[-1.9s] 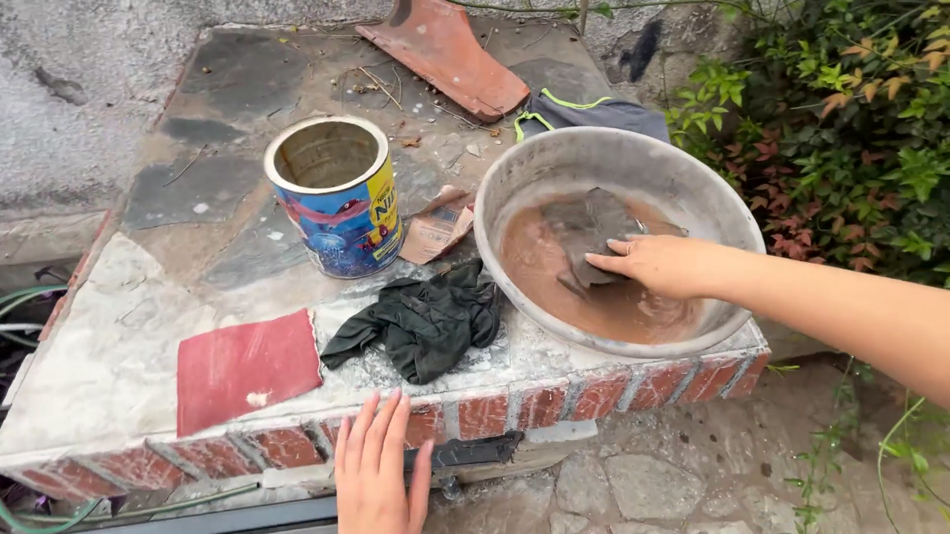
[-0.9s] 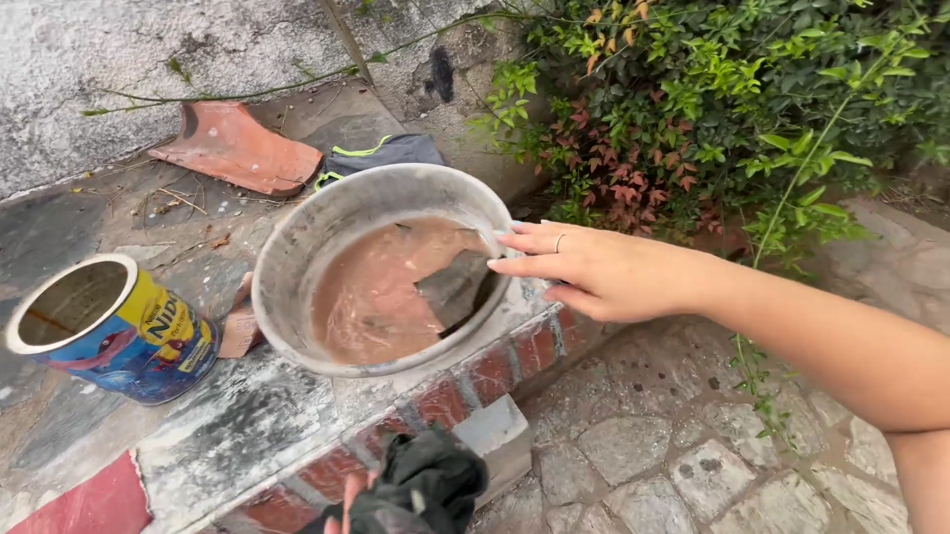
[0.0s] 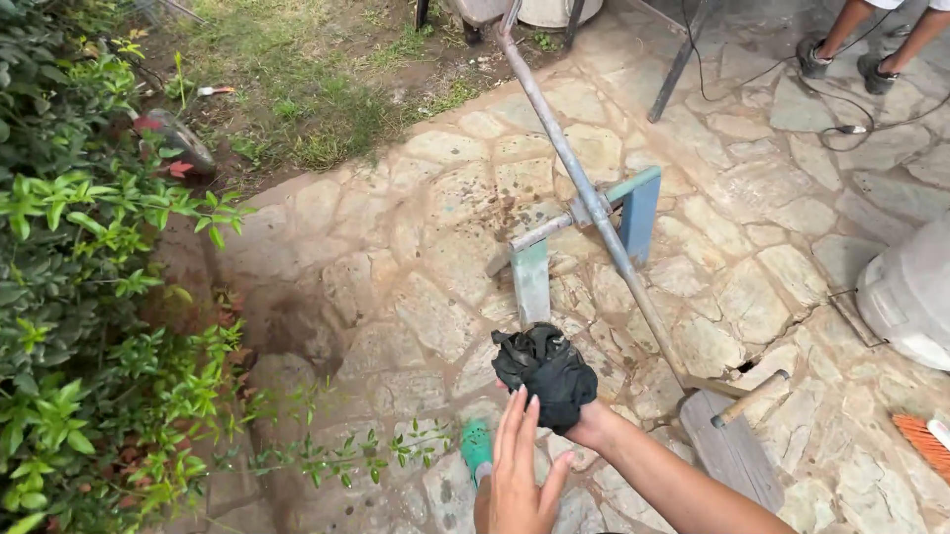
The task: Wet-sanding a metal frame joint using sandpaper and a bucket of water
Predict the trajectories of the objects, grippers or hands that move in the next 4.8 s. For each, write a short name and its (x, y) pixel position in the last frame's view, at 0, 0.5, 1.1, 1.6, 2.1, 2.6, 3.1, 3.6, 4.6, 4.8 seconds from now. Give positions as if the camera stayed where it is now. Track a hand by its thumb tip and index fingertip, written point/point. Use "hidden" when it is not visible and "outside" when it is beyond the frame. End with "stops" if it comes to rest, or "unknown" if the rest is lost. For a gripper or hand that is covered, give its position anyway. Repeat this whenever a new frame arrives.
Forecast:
dark green printed rag: (545, 374) (465, 198) (502, 31) (558, 26) (532, 62) (502, 67) (514, 25) (504, 27) (524, 18) (508, 23)
left hand: (578, 456)/(548, 402) (440, 185)/(420, 158) (499, 26)/(502, 10) outside outside (473, 2)/(471, 9) (438, 58)/(440, 58) (455, 17)/(451, 24) outside outside
right hand: (546, 374)/(516, 405) (494, 223)/(476, 235) (524, 37)/(501, 58) (521, 26)/(508, 42) (521, 52)/(509, 57) (511, 62)/(497, 57) (526, 16)/(513, 19) (517, 20)/(512, 23) (551, 8)/(529, 14) (527, 15)/(513, 23)

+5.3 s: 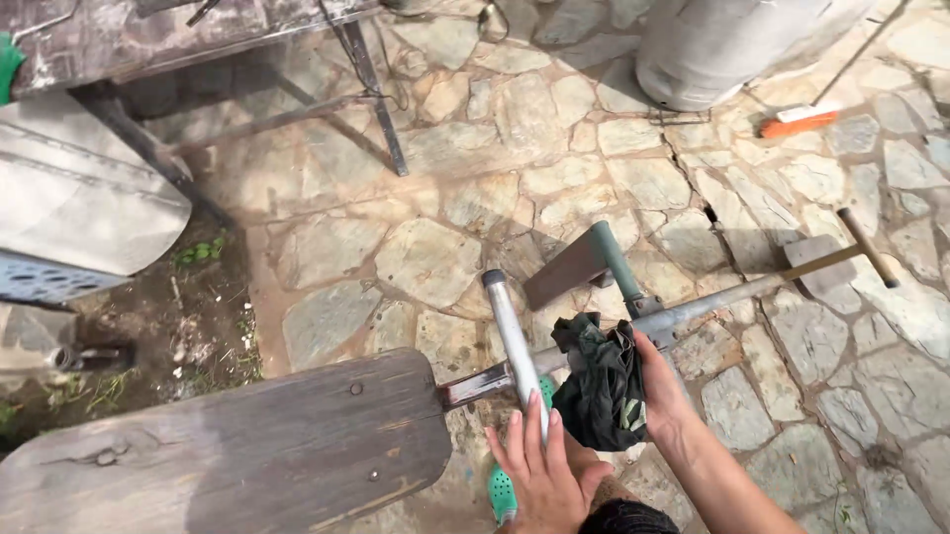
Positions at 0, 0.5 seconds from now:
dark green printed rag: (600, 383) (720, 471)
left hand: (615, 485)/(562, 422) (702, 468)/(707, 438)
right hand: (622, 329)/(600, 342) (848, 485)/(759, 432)

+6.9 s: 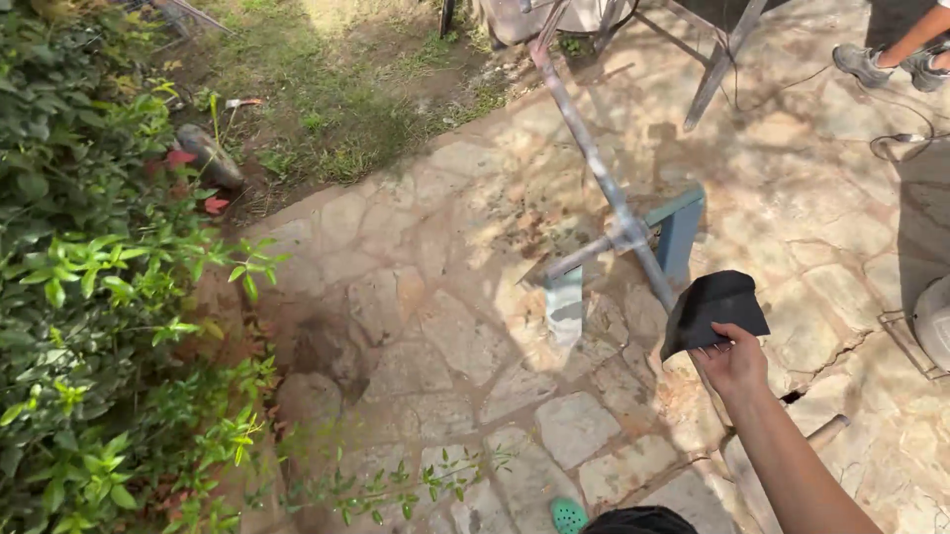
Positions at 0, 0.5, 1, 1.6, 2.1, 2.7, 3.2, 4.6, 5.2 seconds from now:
dark green printed rag: hidden hidden (393, 115) (507, 33) (514, 80) (539, 53) (533, 32) (477, 74) (500, 13)
dark sandpaper sheet: (714, 313) (699, 210) (623, 88) (570, 48) (564, 31) (569, 31) (564, 28) (558, 44) (557, 45)
right hand: (706, 320)/(713, 322) (719, 201)/(716, 211) (635, 77)/(637, 84) (566, 60)/(564, 52) (566, 47)/(565, 29) (564, 53)/(568, 37) (568, 43)/(571, 31) (541, 52)/(543, 39) (543, 52)/(542, 41)

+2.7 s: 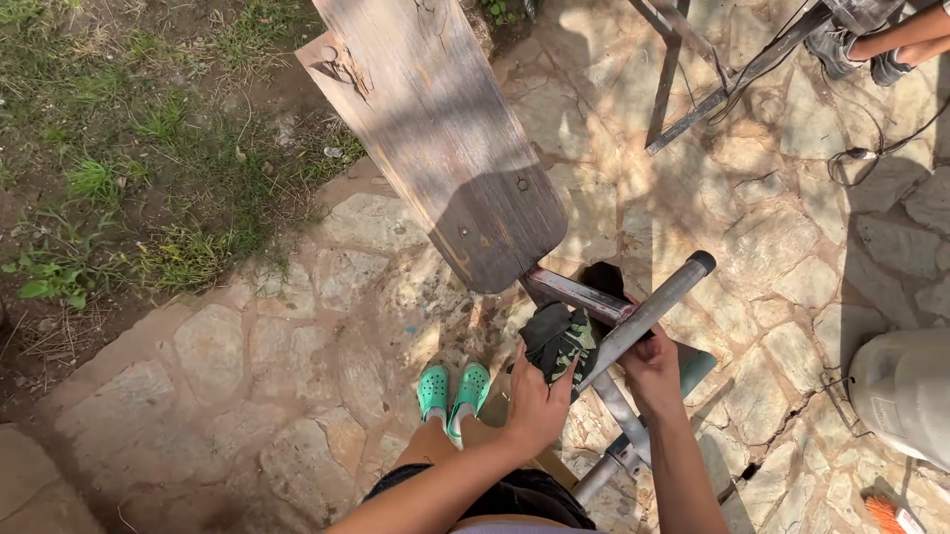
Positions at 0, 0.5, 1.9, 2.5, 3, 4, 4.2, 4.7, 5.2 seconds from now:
dark green printed rag: (560, 343) (557, 340) (455, 402) (504, 349) (491, 359) (489, 357) (493, 360) (495, 361) (496, 353)
dark sandpaper sheet: (606, 291) (595, 282) (571, 266) (574, 281) (582, 275) (587, 266) (612, 285) (600, 294) (583, 304)
left hand: (573, 365)/(542, 401) (577, 352)/(558, 371) (480, 431)/(451, 402) (511, 337)/(466, 325) (504, 345)/(464, 367) (509, 341)/(469, 369) (510, 344)/(469, 368) (509, 350)/(470, 359) (514, 344)/(484, 339)
right hand: (605, 348)/(609, 313) (615, 340)/(612, 295) (550, 305)/(545, 259) (564, 331)/(553, 290) (578, 330)/(567, 291) (600, 330)/(595, 281) (628, 352)/(620, 306) (620, 361)/(611, 323) (624, 373)/(616, 331)

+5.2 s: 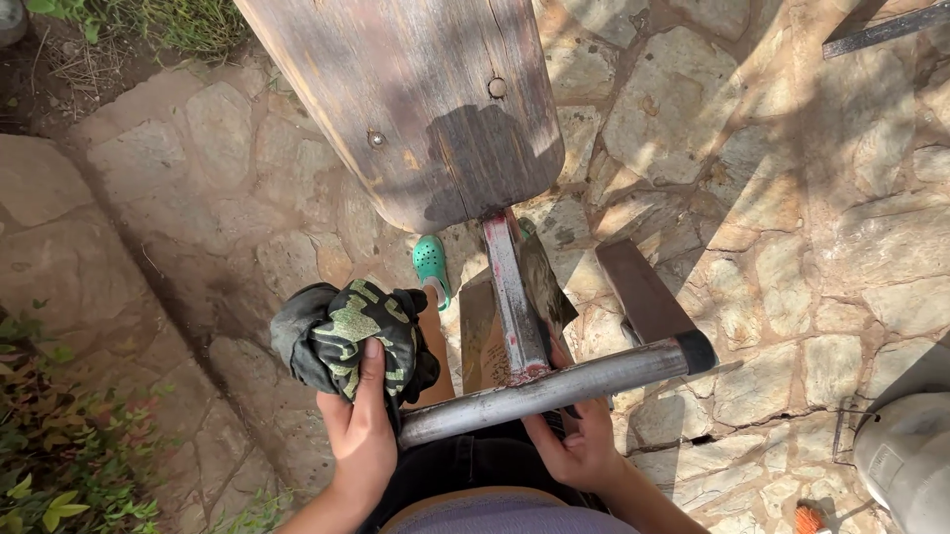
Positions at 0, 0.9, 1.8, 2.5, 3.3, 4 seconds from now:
dark green printed rag: (353, 344) (353, 341) (320, 364) (324, 361) (335, 365) (334, 358)
dark sandpaper sheet: (527, 304) (543, 258) (540, 248) (560, 283) (543, 303) (561, 246)
left hand: (373, 347)/(357, 313) (370, 348)/(347, 320) (339, 394)/(310, 367) (339, 370)/(298, 365) (347, 365)/(308, 370) (349, 364)/(318, 371)
right hand: (527, 415)/(545, 362) (524, 357)/(528, 294) (509, 326)/(521, 270) (518, 366)/(531, 301) (528, 386)/(533, 321) (477, 311)/(527, 223)

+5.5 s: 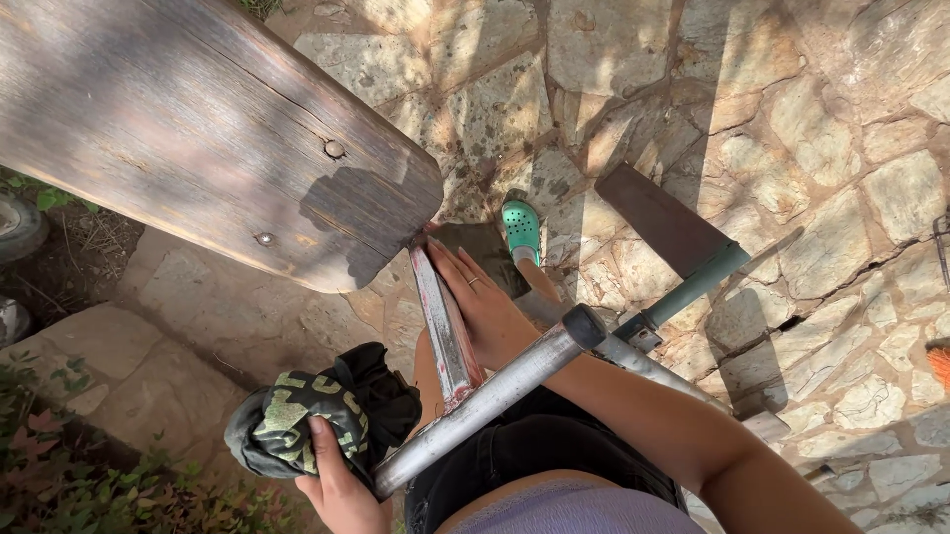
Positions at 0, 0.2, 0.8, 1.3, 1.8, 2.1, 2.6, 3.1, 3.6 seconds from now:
dark green printed rag: (322, 418) (323, 415) (316, 415) (330, 417) (310, 413) (324, 414) (324, 420) (340, 402) (361, 381)
dark sandpaper sheet: (475, 260) (488, 282) (480, 265) (482, 312) (459, 292) (477, 311) (488, 242) (513, 270) (538, 297)
left hand: (368, 410)/(296, 409) (321, 413)/(325, 427) (393, 436)/(293, 398) (399, 404)/(294, 372) (369, 387)/(273, 371) (363, 390)/(283, 379) (354, 399)/(302, 383) (340, 401)/(325, 376) (354, 389)/(361, 409)
right hand: (428, 331)/(434, 245) (451, 346)/(457, 270) (429, 334)/(432, 251) (485, 411)/(473, 335) (486, 407)/(471, 330) (495, 408)/(481, 333) (452, 299)/(444, 235) (463, 337)/(456, 266) (558, 344)/(540, 318)

